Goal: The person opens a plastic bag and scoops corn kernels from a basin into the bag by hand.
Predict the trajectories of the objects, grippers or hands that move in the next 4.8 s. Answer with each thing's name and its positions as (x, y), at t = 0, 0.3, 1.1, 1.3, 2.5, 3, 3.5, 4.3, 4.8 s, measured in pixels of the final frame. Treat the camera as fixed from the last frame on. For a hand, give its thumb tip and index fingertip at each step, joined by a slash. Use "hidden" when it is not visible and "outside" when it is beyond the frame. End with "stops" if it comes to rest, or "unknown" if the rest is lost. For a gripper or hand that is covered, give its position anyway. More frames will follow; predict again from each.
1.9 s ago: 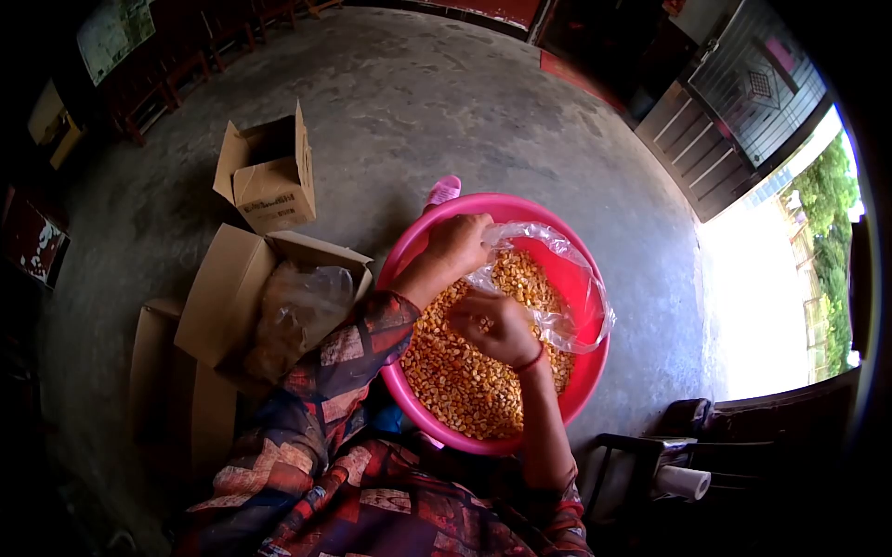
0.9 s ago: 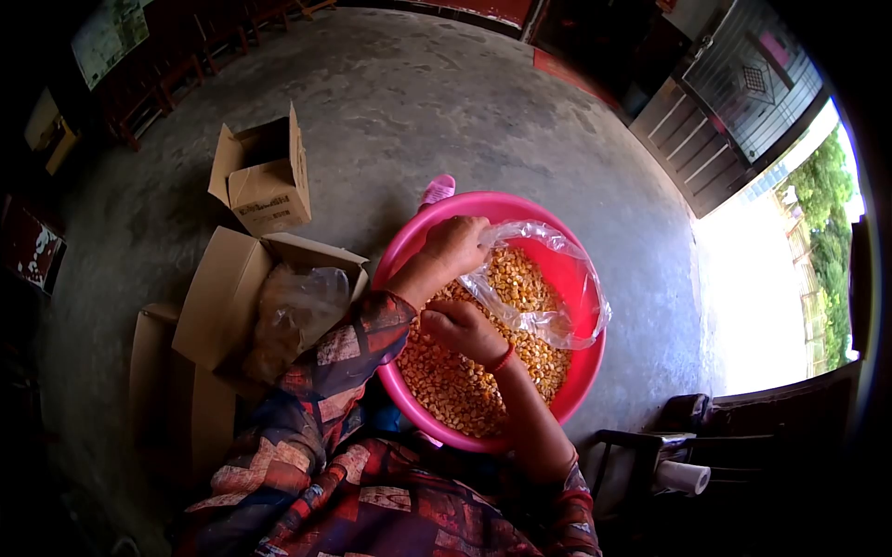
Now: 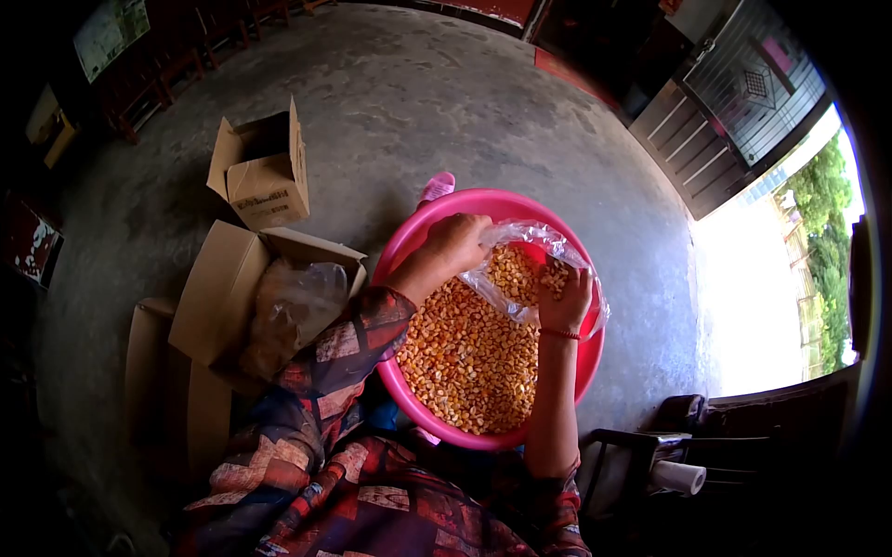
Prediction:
handful of corn kernels: (555, 277) (551, 276) (452, 327) (431, 337) (556, 279) (498, 307) (431, 337) (485, 308) (556, 280)
right hand: (586, 268)/(572, 254) (579, 257)/(563, 246) (416, 324)/(415, 306) (408, 337)/(412, 326) (578, 266)/(567, 258) (491, 289)/(479, 299) (410, 337)/(406, 319) (485, 278)/(475, 296) (583, 266)/(568, 258)

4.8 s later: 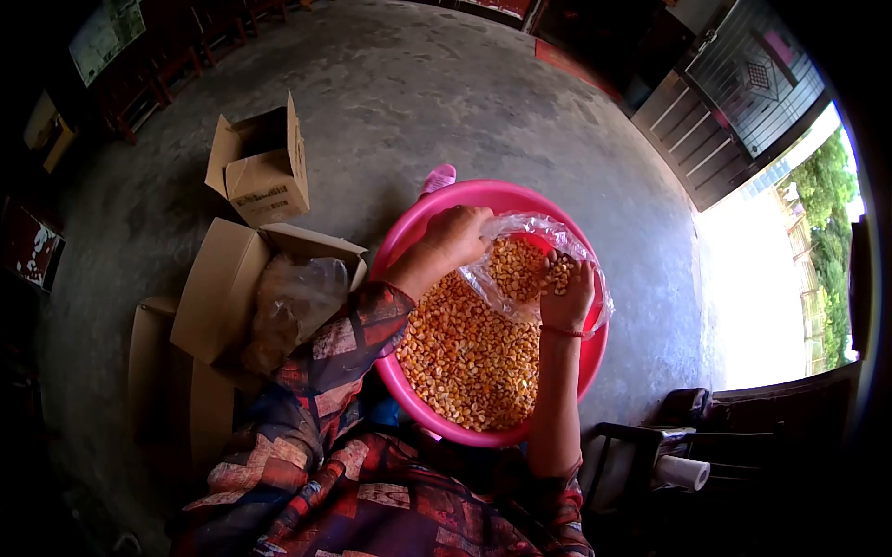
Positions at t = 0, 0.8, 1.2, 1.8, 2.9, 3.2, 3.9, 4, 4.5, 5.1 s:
handful of corn kernels: (559, 273) (476, 315) (430, 336) (441, 324) hidden hidden (432, 332) (436, 320) (474, 303) (552, 269)
right hand: (586, 259)/(570, 251) (429, 311)/(422, 292) (407, 332)/(409, 320) (423, 305)/(420, 322) (584, 249)/(568, 229) (459, 303)/(447, 299) (412, 332)/(415, 324) (414, 313)/(411, 304) (471, 275)/(465, 299) (565, 238)/(562, 246)

